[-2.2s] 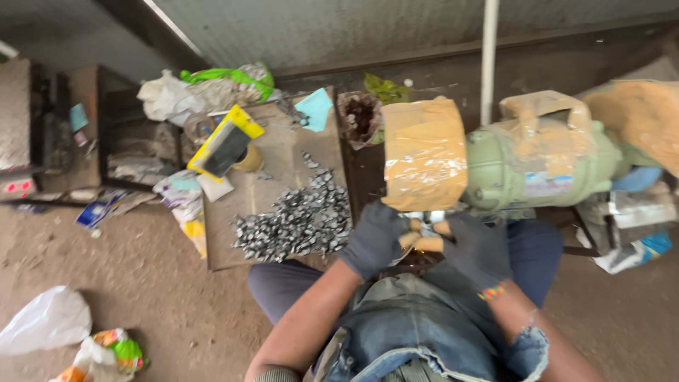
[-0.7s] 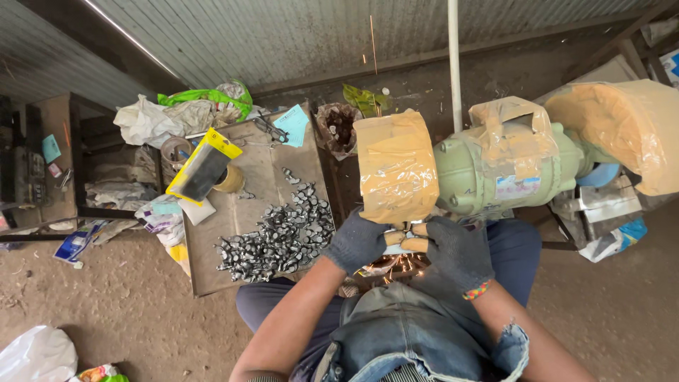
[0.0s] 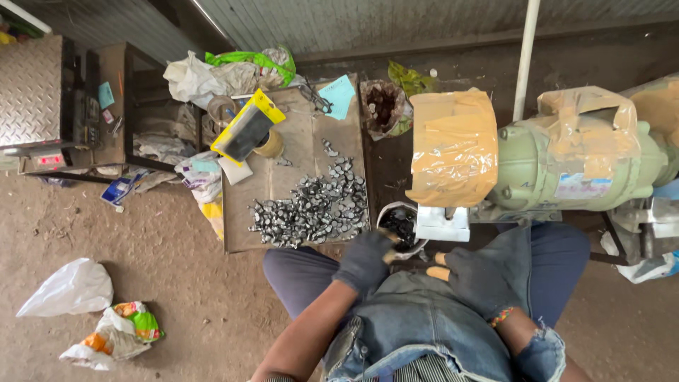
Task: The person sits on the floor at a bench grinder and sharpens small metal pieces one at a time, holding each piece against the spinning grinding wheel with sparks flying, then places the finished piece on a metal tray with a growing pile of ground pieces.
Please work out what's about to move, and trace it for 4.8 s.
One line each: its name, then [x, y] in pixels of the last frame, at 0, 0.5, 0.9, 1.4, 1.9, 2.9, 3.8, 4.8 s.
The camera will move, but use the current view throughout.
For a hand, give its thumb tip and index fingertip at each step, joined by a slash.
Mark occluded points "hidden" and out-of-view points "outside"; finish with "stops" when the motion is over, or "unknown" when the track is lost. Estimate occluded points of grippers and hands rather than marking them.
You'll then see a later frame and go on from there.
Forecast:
small metal piece: hidden [380, 243] [452, 230] [446, 214] hidden hidden hidden hidden
left hand: [394, 256]/[398, 235] [387, 247]/[385, 227] [436, 236]/[427, 221] [428, 216]/[433, 205] [370, 237]/[371, 220] [437, 222]/[436, 208] [369, 233]/[374, 215] [367, 224]/[361, 211]
right hand: [442, 273]/[445, 262] [428, 272]/[431, 257] [452, 246]/[461, 233] [457, 224]/[456, 209] [436, 263]/[435, 253] [444, 231]/[454, 218] [421, 273]/[427, 259] [415, 284]/[423, 267]

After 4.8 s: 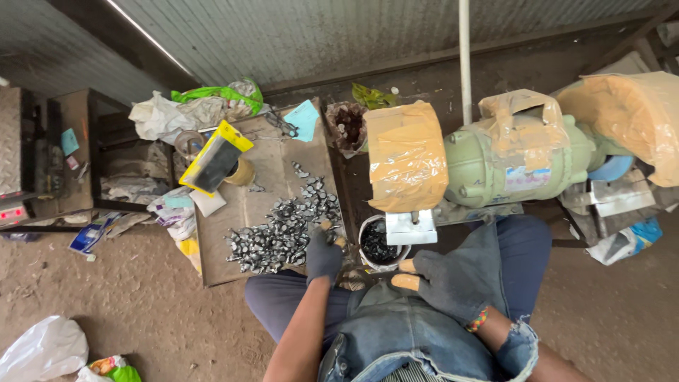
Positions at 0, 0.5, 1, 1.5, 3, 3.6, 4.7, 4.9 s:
small metal piece: [333, 233] [417, 229] [411, 221] hidden hidden hidden hidden hidden
small metal piece: hidden hidden hidden hidden hidden [389, 253] [408, 265] hidden
left hand: [344, 235]/[337, 223] [403, 235]/[396, 220] [399, 223]/[399, 213] [356, 265]/[351, 238] [395, 279]/[400, 263] [382, 254]/[378, 239] [394, 278]/[398, 260] [346, 258]/[337, 232]
right hand: [395, 284]/[401, 267] [422, 242]/[427, 229] [424, 228]/[423, 216] [401, 283]/[402, 269] [412, 272]/[419, 255] [406, 283]/[408, 254] [417, 268]/[417, 254] [407, 284]/[399, 272]

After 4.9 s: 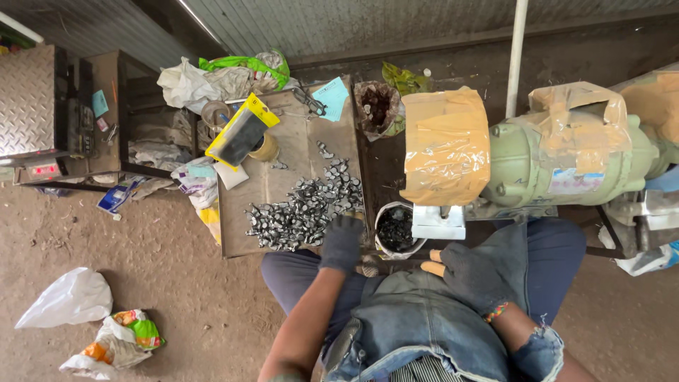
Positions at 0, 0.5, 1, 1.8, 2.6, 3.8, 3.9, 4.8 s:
small metal piece: hidden hidden [441, 237] [446, 216] hidden hidden hidden hidden
left hand: [369, 245]/[361, 217] [357, 231]/[356, 213] [421, 238]/[413, 221] [425, 217]/[430, 205] [365, 234]/[367, 213] [432, 218]/[435, 206] [430, 220]/[433, 209] [343, 207]/[349, 193]
right hand: [431, 277]/[423, 265] [425, 282]/[433, 269] [440, 262]/[445, 246] [457, 227]/[457, 214] [429, 270]/[435, 259] [456, 224]/[450, 213] [459, 224]/[454, 212] [426, 271]/[432, 258]

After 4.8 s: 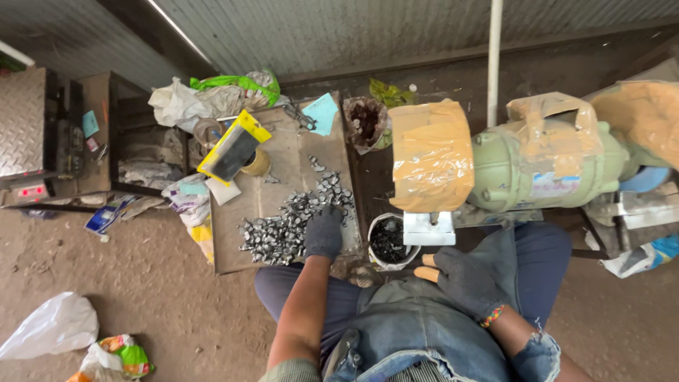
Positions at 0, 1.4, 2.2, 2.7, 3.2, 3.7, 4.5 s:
small metal piece: hidden [421, 249] [441, 221] [440, 234] hidden hidden hidden
left hand: [338, 217]/[342, 203] [415, 258]/[411, 236] [429, 222]/[428, 209] [417, 252]/[427, 235] [342, 220]/[342, 209] [432, 245]/[422, 222] [430, 242]/[431, 231]
right hand: [420, 275]/[425, 262] [430, 264]/[434, 246] [446, 237]/[443, 219] [444, 250]/[443, 238] [428, 276]/[432, 263] [438, 257]/[445, 239] [451, 239]/[451, 227]

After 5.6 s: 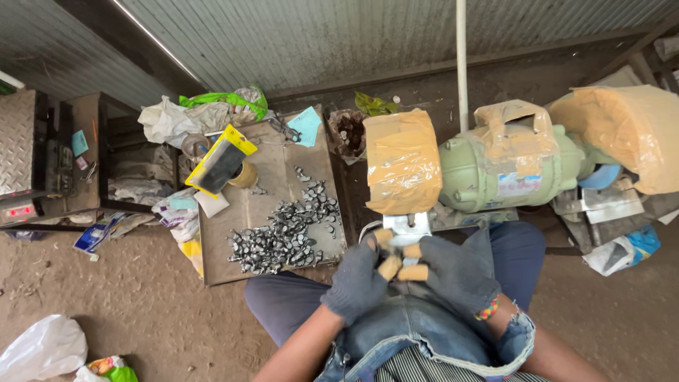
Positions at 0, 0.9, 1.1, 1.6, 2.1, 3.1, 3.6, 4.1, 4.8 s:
small metal piece: [397, 253] [411, 231] [403, 264] hidden hidden hidden hidden hidden hidden
small metal piece: hidden hidden hidden hidden hidden hidden [402, 253] [412, 223] hidden
left hand: [395, 263]/[389, 238] [399, 241]/[400, 231] [381, 271]/[390, 258] [335, 255]/[329, 243] [399, 234]/[392, 209] [350, 259]/[344, 245] [383, 268]/[392, 248] [402, 226]/[402, 215] [368, 276]/[377, 246]
right hand: [404, 277]/[402, 254] [414, 245]/[418, 233] [414, 269]/[416, 259] [398, 286]/[390, 268] [411, 252]/[421, 235] [406, 277]/[410, 263] [402, 271]/[401, 251] [415, 248]/[412, 225] [406, 276]/[412, 262]

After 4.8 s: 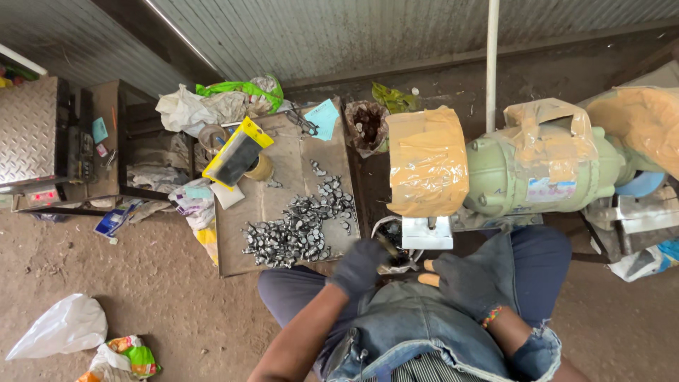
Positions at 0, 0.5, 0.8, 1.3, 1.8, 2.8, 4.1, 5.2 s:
small metal piece: hidden hidden [402, 253] [437, 229] [435, 227] hidden hidden hidden
left hand: [385, 278]/[395, 249] [346, 242]/[349, 216] [402, 258]/[396, 236] [429, 233]/[428, 214] [422, 230]/[424, 215] [361, 241]/[368, 226] [424, 232]/[424, 219] [345, 204]/[350, 195]
right hand: [424, 281]/[431, 267] [422, 288]/[419, 271] [414, 282]/[410, 255] [437, 247]/[437, 232] [437, 240]/[439, 230] [424, 285]/[429, 272] [439, 249]/[432, 235] [425, 283]/[428, 271]

